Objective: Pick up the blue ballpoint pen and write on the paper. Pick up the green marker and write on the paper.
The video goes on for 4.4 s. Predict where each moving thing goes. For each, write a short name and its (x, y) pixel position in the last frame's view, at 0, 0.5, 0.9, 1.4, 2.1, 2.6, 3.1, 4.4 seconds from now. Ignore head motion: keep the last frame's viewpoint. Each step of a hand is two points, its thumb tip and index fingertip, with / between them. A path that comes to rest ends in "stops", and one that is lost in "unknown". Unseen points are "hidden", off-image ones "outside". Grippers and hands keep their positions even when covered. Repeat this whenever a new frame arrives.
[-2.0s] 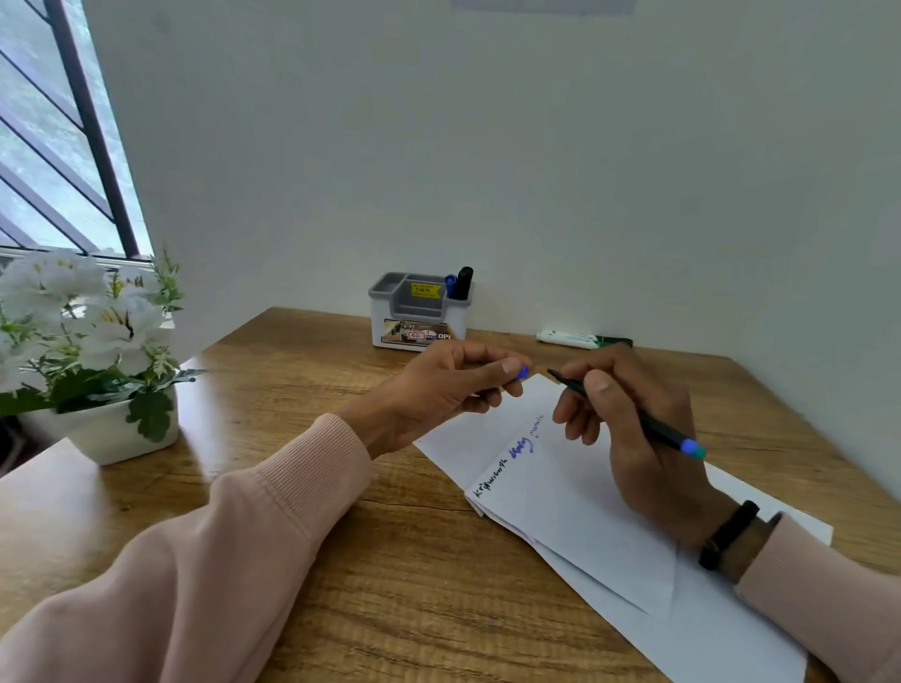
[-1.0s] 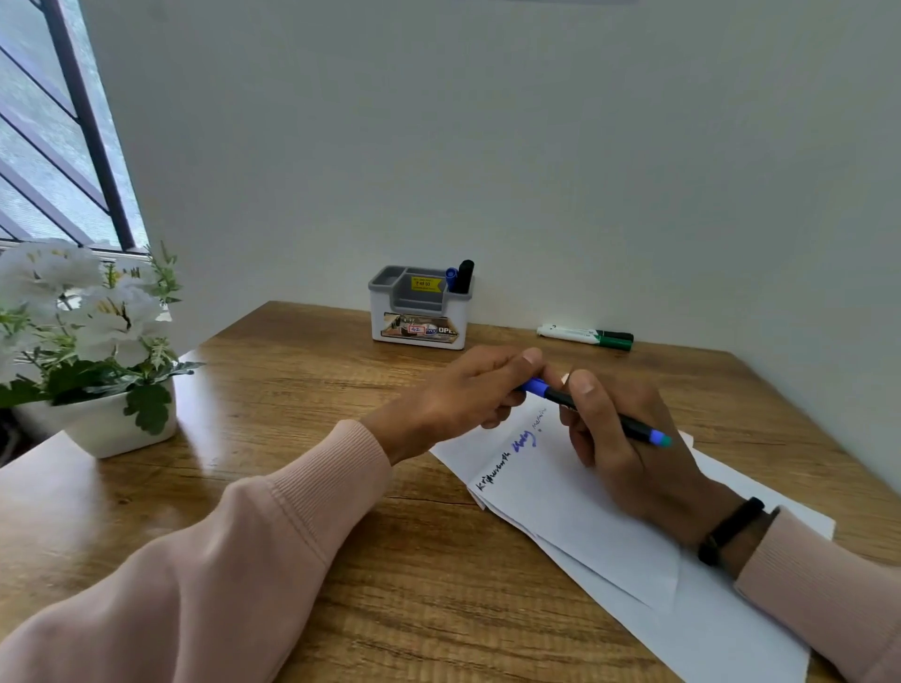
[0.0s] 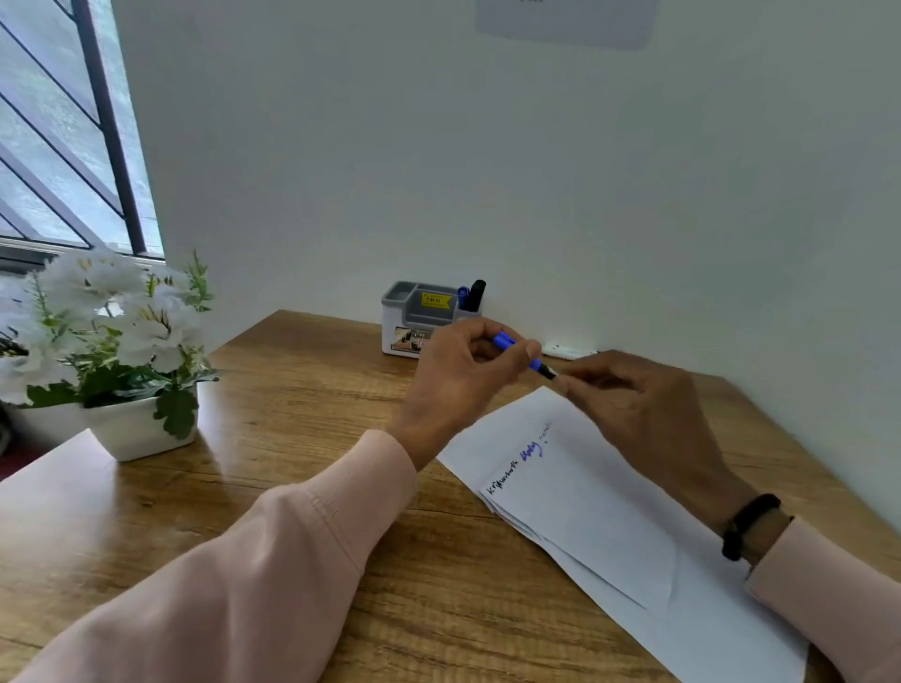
blue ballpoint pen with dark barrel: (542, 369) (523, 250) (494, 268) (480, 290) stops
green marker with white barrel: (574, 352) (574, 352) (574, 352) (574, 352) (574, 352) (582, 359) hidden (569, 389)
left hand: (533, 345)/(520, 345) (484, 311)/(483, 322) (488, 374)/(479, 387) (490, 380)/(476, 387) (494, 384)/(488, 392) (496, 384)/(488, 392) (567, 348)/(553, 330) (543, 374)/(552, 388)
right hand: (563, 383)/(563, 369) (514, 253)/(510, 181) (508, 247)/(509, 223) (483, 284)/(483, 263) (635, 356)/(629, 329) (613, 370)/(606, 367) (555, 362)/(560, 352) (553, 391)/(582, 419)

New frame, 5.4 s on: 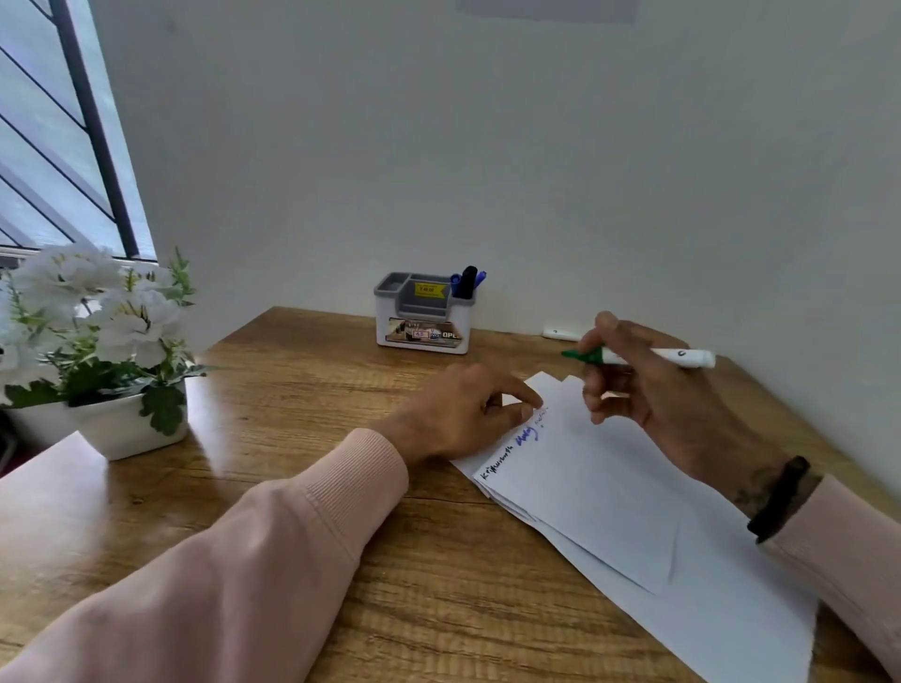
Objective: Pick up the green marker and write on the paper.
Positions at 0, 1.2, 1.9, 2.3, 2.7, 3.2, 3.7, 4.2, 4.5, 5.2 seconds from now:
green marker with white barrel: (641, 358) (602, 372) (601, 371) (606, 369) (607, 369) (661, 349) (646, 364) (595, 390) (567, 413) (565, 415)
left hand: (531, 403)/(545, 391) (530, 411)/(549, 404) (519, 403)/(549, 398) (518, 403)/(549, 398) (519, 402)/(550, 398) (519, 402)/(547, 398) (499, 373)/(527, 361) (484, 355)/(506, 341) (495, 354)/(519, 346) (485, 347)/(512, 351)
right hand: (595, 322)/(578, 347) (567, 393)/(579, 406) (569, 392)/(579, 407) (570, 390)/(579, 403) (573, 388)/(583, 403) (615, 354)/(615, 356) (602, 357)/(605, 361) (563, 380)/(557, 369) (543, 401)/(533, 384) (542, 401)/(533, 382)

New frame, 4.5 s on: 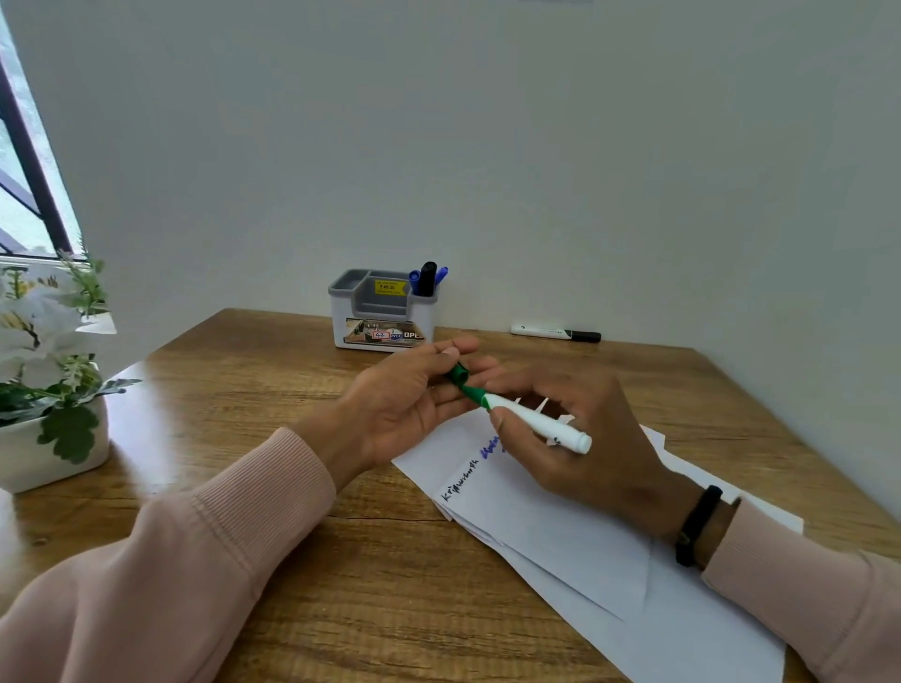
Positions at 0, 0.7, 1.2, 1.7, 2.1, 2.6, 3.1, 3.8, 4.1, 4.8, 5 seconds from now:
green marker with white barrel: (528, 418) (523, 422) (555, 395) (521, 404) (522, 404) (529, 368) (531, 371) (541, 400) (507, 354) (349, 247) (344, 265)
left hand: (454, 356)/(480, 347) (445, 349)/(473, 351) (442, 341)/(470, 346) (446, 334)/(474, 348) (441, 333)/(471, 345) (456, 344)/(484, 344) (510, 382)/(514, 356) (529, 410)/(533, 386) (503, 354)/(491, 341) (377, 324)/(389, 362) (376, 326)/(386, 365)
right hand: (503, 406)/(492, 388) (502, 406)/(492, 386) (529, 372)/(511, 367) (497, 394)/(495, 382) (500, 395)/(497, 374) (514, 370)/(513, 347) (518, 380)/(528, 391) (504, 394)/(559, 430) (514, 367)/(491, 357) (336, 244)/(348, 246) (330, 268)/(344, 267)

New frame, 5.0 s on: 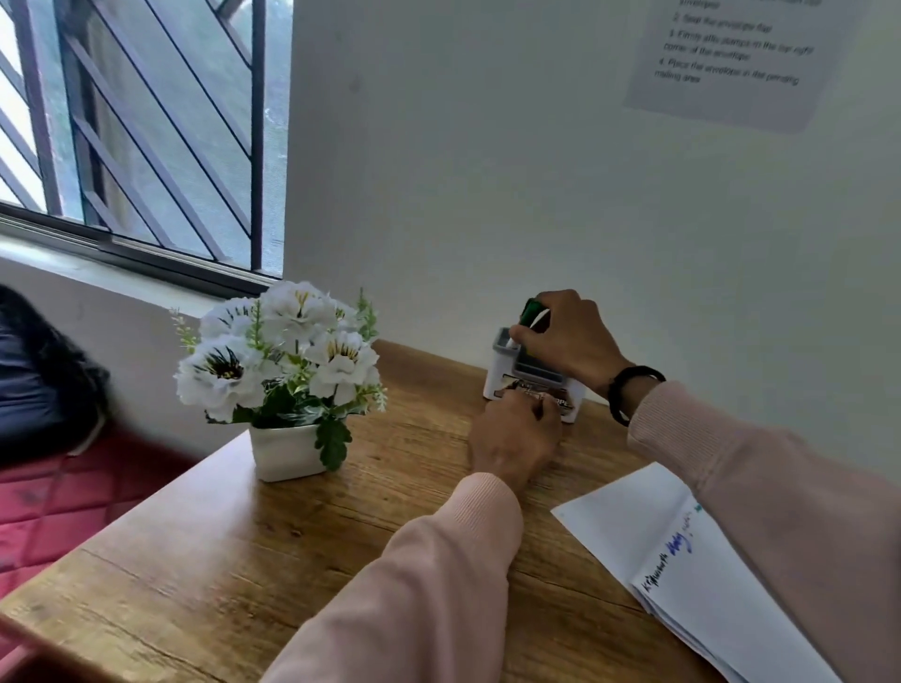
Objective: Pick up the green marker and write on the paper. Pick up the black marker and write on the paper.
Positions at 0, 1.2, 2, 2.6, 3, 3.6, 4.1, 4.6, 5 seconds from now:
black marker with white barrel: (696, 426) (696, 426) (711, 408) (745, 453) (736, 473) (734, 489) (734, 498) (755, 485) (790, 438)
left hand: (550, 391)/(548, 428) (624, 446)/(594, 474) (620, 443)/(596, 468) (706, 418)/(694, 413) (707, 452)/(703, 452) (697, 459)/(696, 457) (702, 468)/(701, 470) (705, 453)/(699, 444) (650, 395)/(634, 428)
right hand: (514, 329)/(524, 330) (713, 431)/(699, 413) (722, 420)/(723, 414) (738, 459)/(748, 434) (723, 470)/(696, 448) (721, 484)/(687, 456) (715, 488)/(700, 482) (723, 470)/(727, 502) (792, 434)/(789, 425)

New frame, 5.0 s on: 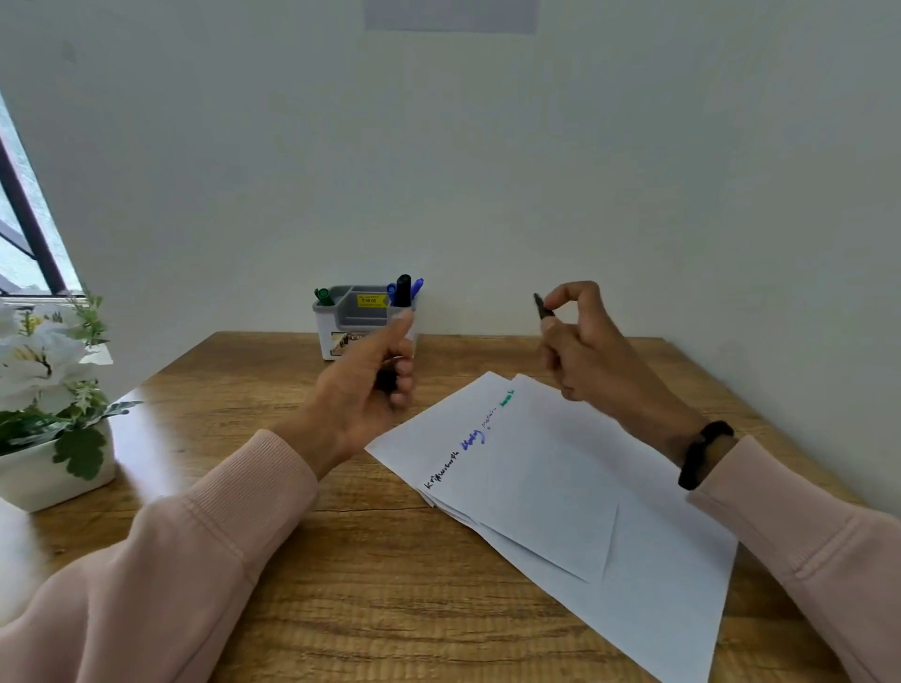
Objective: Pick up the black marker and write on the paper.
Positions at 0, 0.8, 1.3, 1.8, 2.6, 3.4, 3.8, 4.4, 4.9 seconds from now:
black marker with white barrel: (549, 321) (551, 375) (549, 377) (532, 370) (533, 368) (530, 371) (533, 369) (528, 363) (523, 365)
left hand: (417, 316)/(410, 351) (483, 409)/(488, 404) (487, 419)/(482, 399) (487, 420)/(488, 399) (477, 405)/(487, 397) stops
right hand: (548, 317)/(545, 310) (507, 365)/(510, 393) (511, 400)/(513, 404) (500, 392)/(513, 402) stops

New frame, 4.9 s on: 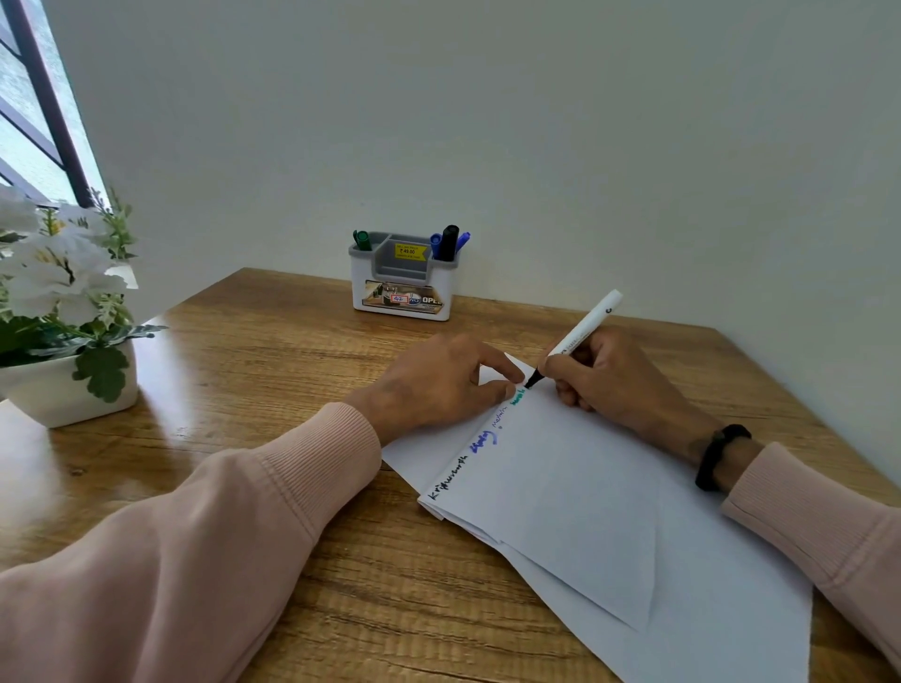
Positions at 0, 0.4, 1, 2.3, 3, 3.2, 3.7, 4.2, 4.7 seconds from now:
black marker with white barrel: (574, 338) (577, 335) (583, 331) (585, 331) (616, 329) (576, 367) (540, 390) (557, 366) (551, 377)
left hand: (518, 377)/(528, 367) (518, 375)/(529, 367) (518, 376)/(527, 365) (518, 375)/(525, 368) (487, 314)/(509, 321) (465, 274)/(499, 268) (485, 261)/(523, 267) (599, 407)/(551, 268) (604, 433)/(548, 257)
right hand: (543, 362)/(554, 377) (548, 358)/(556, 373) (552, 354)/(557, 369) (552, 359)/(557, 379) (579, 318)/(564, 318) (552, 336)/(528, 326) (514, 366)/(500, 338) (535, 340)/(516, 321) (513, 360)/(508, 318)

